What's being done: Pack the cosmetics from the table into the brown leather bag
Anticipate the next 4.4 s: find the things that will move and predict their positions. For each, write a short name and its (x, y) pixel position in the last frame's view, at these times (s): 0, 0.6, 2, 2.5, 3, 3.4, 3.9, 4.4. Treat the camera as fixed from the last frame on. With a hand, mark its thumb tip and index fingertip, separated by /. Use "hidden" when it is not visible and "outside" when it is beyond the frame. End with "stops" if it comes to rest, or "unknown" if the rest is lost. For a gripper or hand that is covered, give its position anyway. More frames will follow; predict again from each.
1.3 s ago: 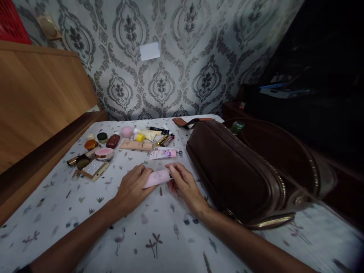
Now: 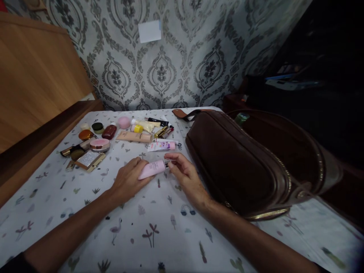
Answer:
pale pink tube with silver cap: (153, 168) (155, 170) (154, 169) (155, 172) (155, 171) (157, 177) (153, 169) (154, 184)
left hand: (151, 174)/(147, 171) (152, 175)/(148, 170) (151, 174)/(148, 169) (154, 178)/(146, 169) (155, 179)/(146, 169) (158, 180)/(156, 174) (137, 170)/(140, 169) (144, 166)/(146, 169)
right hand: (168, 163)/(165, 158) (170, 156)/(165, 162) (166, 160)/(167, 166) (165, 160)/(171, 172) (164, 162)/(168, 172) (157, 179)/(157, 176) (165, 167)/(163, 164) (152, 192)/(156, 194)

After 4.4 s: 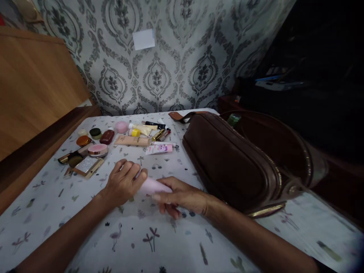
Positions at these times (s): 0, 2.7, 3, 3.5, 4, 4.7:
pale pink tube with silver cap: (152, 187) (197, 173) hidden (355, 109) (263, 137) (255, 139)
left hand: (142, 170)/(144, 172) (169, 158)/(164, 192) (199, 158)/(196, 186) (199, 169)/(192, 191) (193, 171)/(187, 191) (194, 173)/(187, 193)
right hand: (151, 195)/(155, 197) (271, 181)/(242, 164) unknown

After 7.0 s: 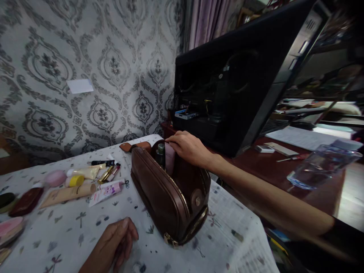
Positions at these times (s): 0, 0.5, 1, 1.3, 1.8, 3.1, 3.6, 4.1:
left hand: (131, 214)/(136, 240) (132, 215)/(136, 241) (132, 215)/(136, 241) (131, 216)/(136, 241) (132, 215)/(135, 239) (161, 171)/(169, 173) unknown
right hand: (170, 143)/(165, 143) (176, 142)/(167, 139) (175, 140)/(166, 139) (167, 147)/(171, 148) (169, 146)/(171, 150) (170, 144)/(174, 147) outside unknown

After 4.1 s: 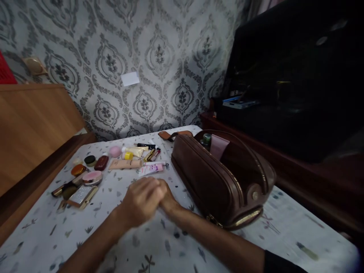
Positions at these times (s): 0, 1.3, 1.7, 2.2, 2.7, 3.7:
small bottle with yellow cap: (128, 155) hidden (119, 155) (115, 162) (111, 169) (131, 193)
left hand: (155, 197)/(159, 205) (137, 152)/(137, 148) (121, 158)/(119, 154) (110, 164)/(111, 161) (112, 169)/(112, 164) (134, 197)/(135, 182)

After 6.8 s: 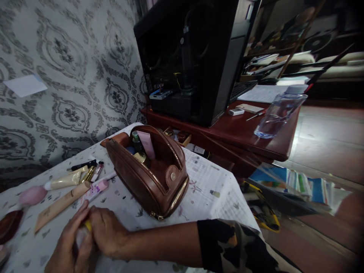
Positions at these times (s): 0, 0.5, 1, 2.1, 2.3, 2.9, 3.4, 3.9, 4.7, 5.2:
small bottle with yellow cap: (85, 231) (81, 224) (80, 228) (84, 244) (84, 242) (67, 229) (92, 194) (147, 149) hidden hidden
left hand: (88, 229)/(88, 210) (69, 217)/(87, 212) unknown

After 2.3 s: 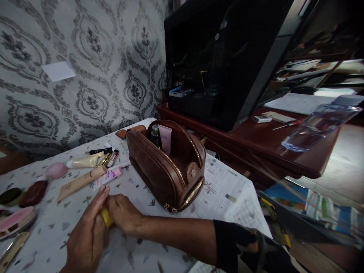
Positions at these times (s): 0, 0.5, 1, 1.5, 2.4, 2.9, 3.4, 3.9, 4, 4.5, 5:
small bottle with yellow cap: (105, 218) (95, 202) (126, 174) (173, 142) hidden hidden (170, 161) (170, 161) (170, 161) hidden hidden
left hand: (100, 215)/(102, 191) (82, 197)/(96, 187) (100, 164)/(120, 152) (154, 176)/(163, 157) (156, 180)/(163, 156) (156, 180)/(162, 157) (156, 181)/(162, 156) (155, 181)/(161, 155) (151, 181)/(155, 155) (102, 169)/(98, 156) (80, 164)/(80, 159)
right hand: (103, 200)/(100, 214) (87, 200)/(90, 193) (126, 192)/(115, 158) (169, 149)/(167, 134) (164, 163)/(161, 161) unknown

